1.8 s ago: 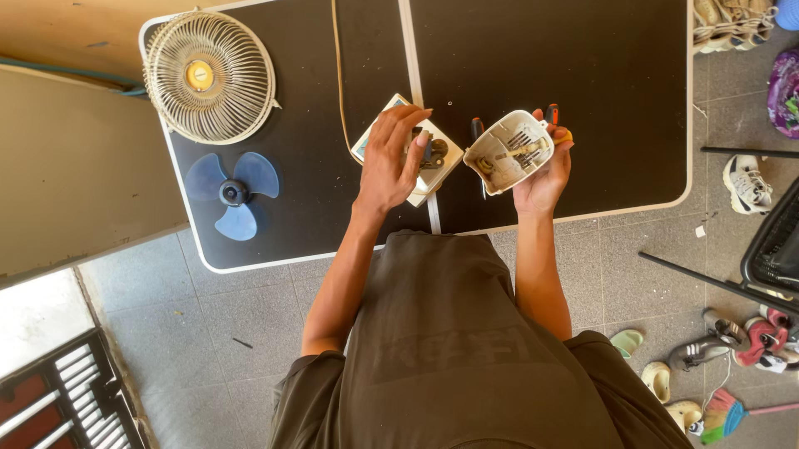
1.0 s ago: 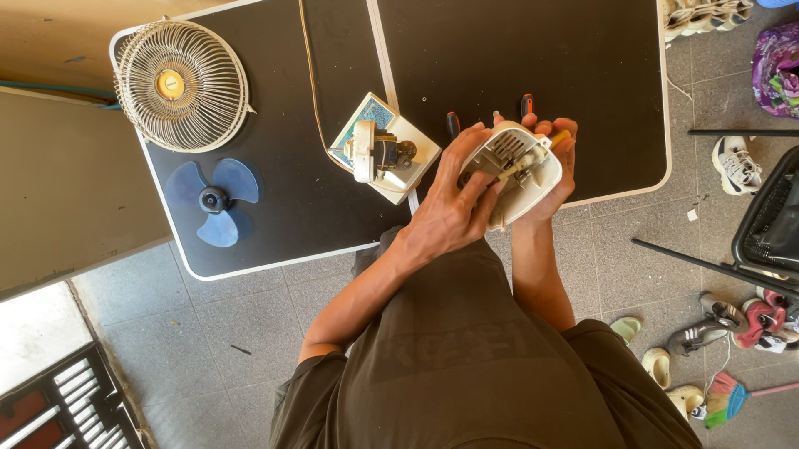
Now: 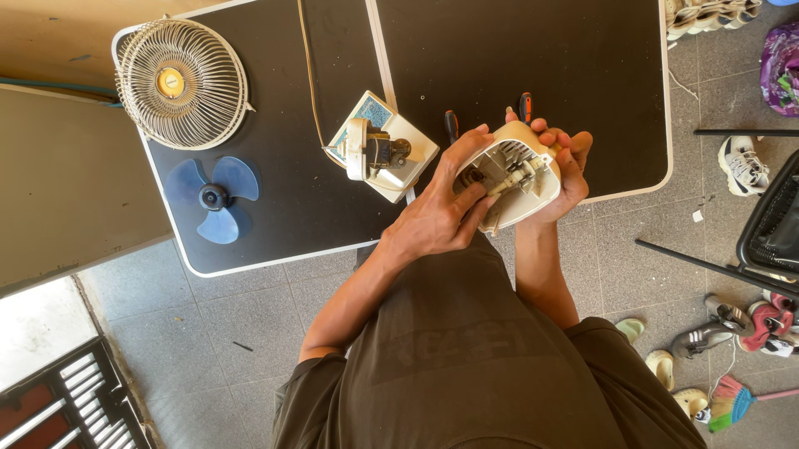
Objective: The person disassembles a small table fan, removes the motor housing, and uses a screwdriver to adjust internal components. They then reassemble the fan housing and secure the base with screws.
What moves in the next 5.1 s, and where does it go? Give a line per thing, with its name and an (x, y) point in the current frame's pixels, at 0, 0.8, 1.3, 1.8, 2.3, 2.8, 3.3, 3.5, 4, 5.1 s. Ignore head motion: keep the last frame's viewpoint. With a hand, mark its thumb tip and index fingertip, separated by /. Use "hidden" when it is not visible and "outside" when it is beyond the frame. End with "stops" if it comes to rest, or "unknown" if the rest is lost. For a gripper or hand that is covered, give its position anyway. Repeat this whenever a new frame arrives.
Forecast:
cream plastic motor housing: (509, 176) (506, 163) (497, 161) (508, 157) (524, 150) (521, 169) (504, 183) (508, 180) (559, 152) (572, 130)
small round gear: hidden (483, 162) (480, 162) (485, 163) (485, 166) (469, 183) (457, 189) (459, 186) (512, 163) (454, 118)
left hand: (496, 202)/(486, 192) (476, 190)/(473, 158) (483, 180)/(482, 148) (496, 176)/(489, 152) (494, 180)/(485, 155) (476, 196)/(473, 173) (463, 202)/(456, 179) (466, 201)/(459, 177) (518, 175)/(511, 154) (465, 121)/(455, 110)
right hand: (566, 150)/(565, 152) (582, 149)/(580, 141) (563, 150)/(562, 142) (575, 139)/(572, 133) (599, 131)/(589, 121) (574, 150)/(567, 129) (566, 167)/(542, 157) (570, 171)/(549, 163) (634, 128)/(607, 126) (632, 93)/(608, 95)

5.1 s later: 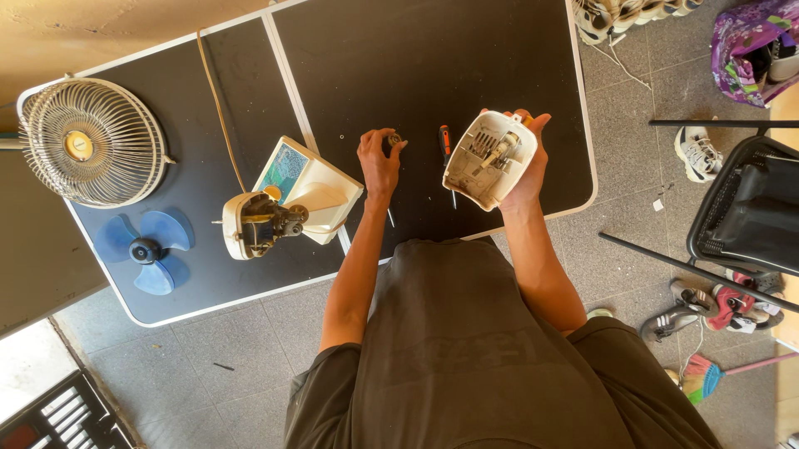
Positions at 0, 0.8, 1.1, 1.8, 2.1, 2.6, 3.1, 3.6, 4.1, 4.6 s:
cream plastic motor housing: (489, 160) (475, 147) (467, 178) (476, 227) (472, 223) (469, 234) (470, 244) stops
left hand: (403, 142)/(391, 133) (468, 226)/(410, 144) (487, 240)/(415, 185) (480, 291)/(435, 241) (469, 289)/(446, 236) (465, 291)/(449, 248) (455, 320)/(450, 258) (455, 319)/(452, 262) stops
right hand: (545, 117)/(517, 125) (544, 119)/(511, 112) (547, 144)/(508, 139) (512, 193)/(519, 174) (528, 195)/(527, 168) (535, 205)/(544, 203) (528, 217)/(535, 205) (545, 236)/(540, 207) (548, 235)/(544, 203) (542, 223)/(552, 218)

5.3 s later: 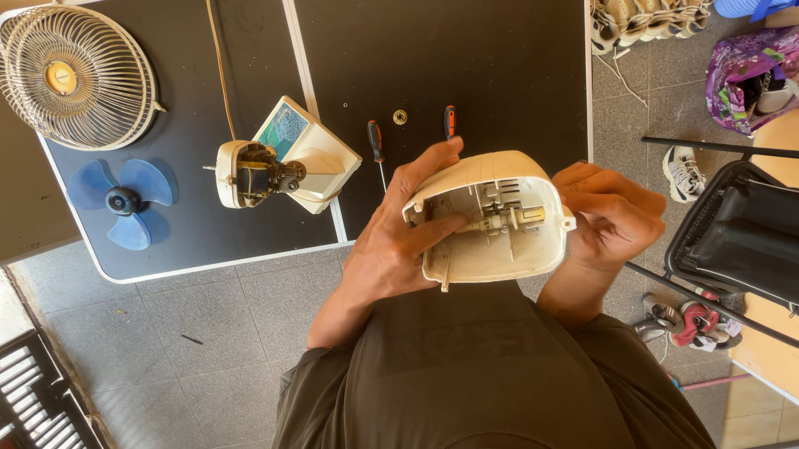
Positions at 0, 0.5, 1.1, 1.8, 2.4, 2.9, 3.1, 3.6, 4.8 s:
cream plastic motor housing: (487, 220) (486, 214) (474, 208) (475, 209) (479, 200) (481, 196) (486, 198) (480, 198) (468, 189)
left hand: (467, 259)/(464, 218) (458, 250)/(460, 229) (447, 238)/(451, 224) (456, 221)/(449, 230) (457, 205)/(457, 210) (461, 203)/(465, 188) (454, 204)/(468, 191) (439, 202)/(464, 193) (454, 213)/(461, 190)
right hand: (550, 204)/(562, 194) (556, 198)/(560, 178) (537, 216)/(553, 194) (554, 208)/(554, 187) (549, 199)/(551, 172) (548, 176)/(555, 173) (547, 180)/(553, 180) (539, 191)/(549, 180) (534, 222)/(546, 182)

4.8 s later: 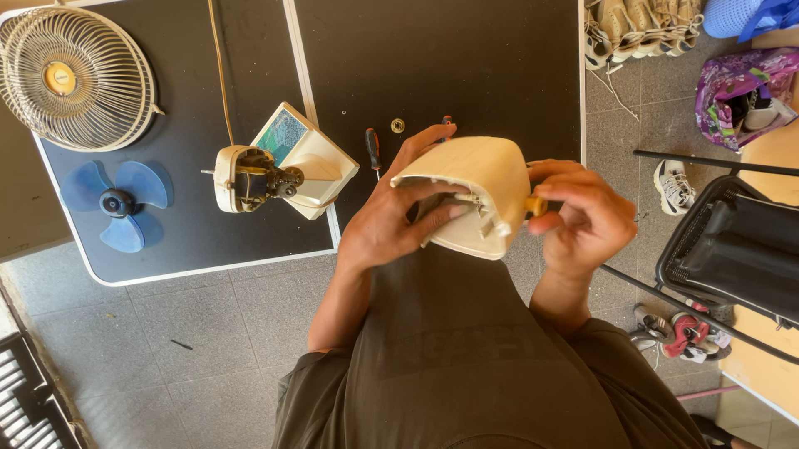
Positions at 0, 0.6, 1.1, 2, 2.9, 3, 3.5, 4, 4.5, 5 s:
cream plastic motor housing: (468, 193) (433, 191) (433, 188) (437, 194) (474, 149) (471, 152) (471, 152) (472, 150) (463, 157) (466, 155)
left hand: (453, 216)/(461, 194) (449, 190)/(459, 153) (448, 187)/(461, 151) (453, 191)/(456, 166) (451, 164)/(456, 138) (449, 167)/(453, 140) (451, 168)/(454, 149) (451, 167)/(455, 155) stops
right hand: (533, 226)/(544, 187) (444, 241)/(472, 206) (444, 238)/(466, 206) (463, 231)/(484, 209) (535, 134)/(539, 124) (526, 135)/(532, 124) (529, 136)/(531, 118) (527, 129)/(523, 123) (518, 138)/(516, 130) (516, 139)/(520, 134)

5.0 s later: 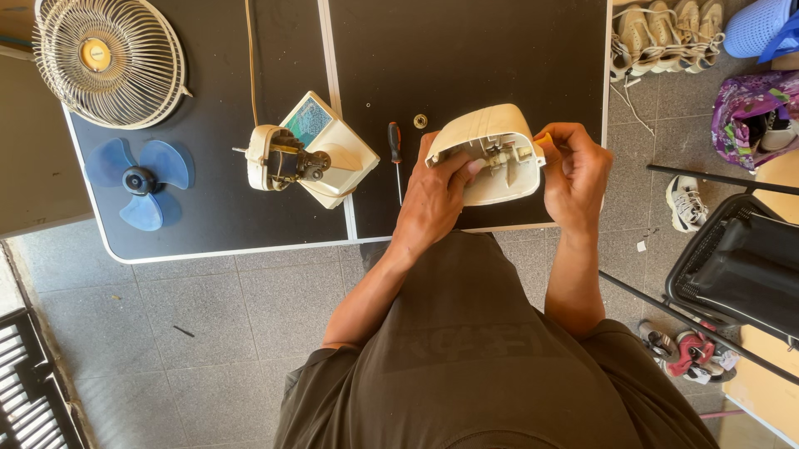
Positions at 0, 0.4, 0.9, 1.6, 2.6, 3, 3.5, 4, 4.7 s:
cream plastic motor housing: (487, 153) (479, 149) (491, 76) (433, 110) (424, 102) (438, 119) (447, 125) (443, 127) (445, 108)
left hand: (477, 165)/(478, 157) (472, 156)/(466, 164) (432, 134)/(410, 98) (386, 116)/(419, 99) (376, 84)/(416, 77) (378, 87)/(429, 79) (390, 97)/(437, 86) (394, 107)/(429, 93) (393, 91)/(397, 77)
right hand: (537, 141)/(540, 137) (538, 135)/(537, 133) (496, 128)/(500, 129) (432, 153)/(442, 157) (433, 156)/(437, 158) (440, 169)/(441, 161) (448, 169)/(453, 160) (444, 164)/(463, 136) (443, 163)/(454, 163)

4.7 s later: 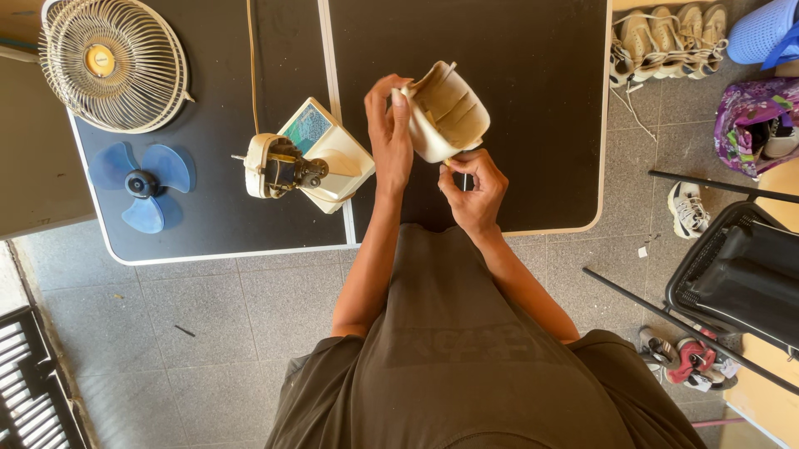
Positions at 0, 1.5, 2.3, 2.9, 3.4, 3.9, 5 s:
cream plastic motor housing: (443, 112) (445, 143) (463, 177) (464, 176) (452, 143) (446, 116) (452, 126)
left hand: (391, 95)/(396, 80) (438, 120)/(440, 143) (469, 177)/(470, 171) (464, 176)/(466, 172) (451, 140)/(450, 133) (431, 120)/(430, 106) (419, 127)/(422, 102)
right hand: (441, 167)/(452, 167) (413, 196)/(462, 144) (431, 205)/(471, 156) (438, 205)/(462, 157) (437, 192)/(461, 121) (460, 155)/(473, 133) (454, 169)/(467, 146)

